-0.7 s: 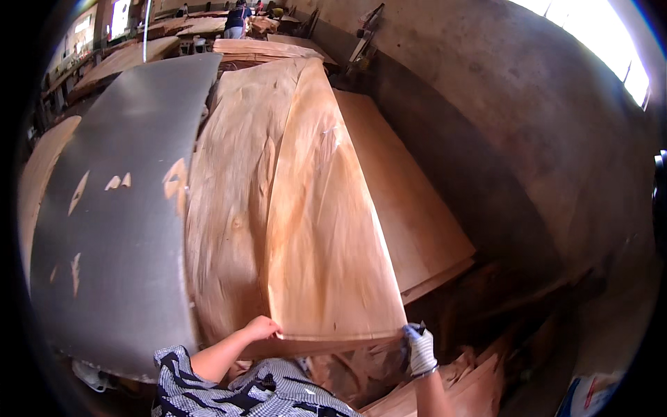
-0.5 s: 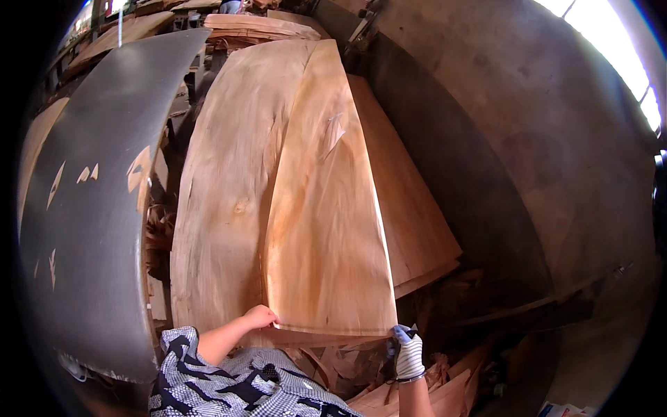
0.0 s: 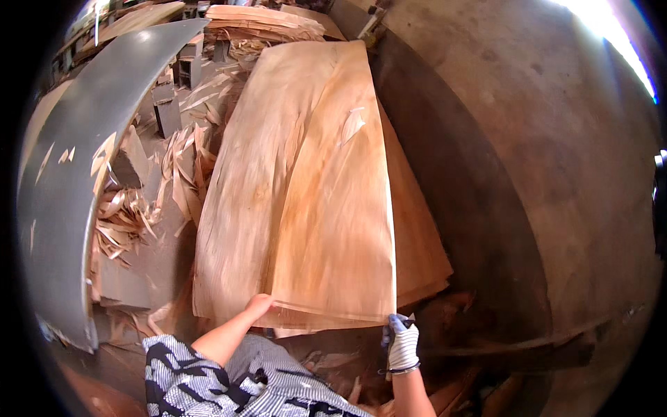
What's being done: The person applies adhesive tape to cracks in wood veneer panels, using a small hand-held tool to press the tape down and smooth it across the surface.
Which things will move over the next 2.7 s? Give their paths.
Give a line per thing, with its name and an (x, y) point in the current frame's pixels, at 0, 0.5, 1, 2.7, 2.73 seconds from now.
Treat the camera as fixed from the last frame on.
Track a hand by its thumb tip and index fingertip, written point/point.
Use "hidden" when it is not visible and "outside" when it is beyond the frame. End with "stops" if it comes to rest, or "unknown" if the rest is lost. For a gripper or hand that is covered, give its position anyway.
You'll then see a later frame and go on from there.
bundle of wood veneer sheets: (304, 188) (341, 188) (341, 196) (332, 247) (333, 246)
left hand: (272, 301)/(273, 306) (290, 322)/(293, 323) (312, 300)/(308, 299) (279, 326)/(277, 329) (279, 325)/(276, 329)
right hand: (393, 318)/(392, 318) (446, 290)/(447, 291) (431, 281)/(432, 282) (418, 297)/(418, 296) (419, 298)/(418, 297)

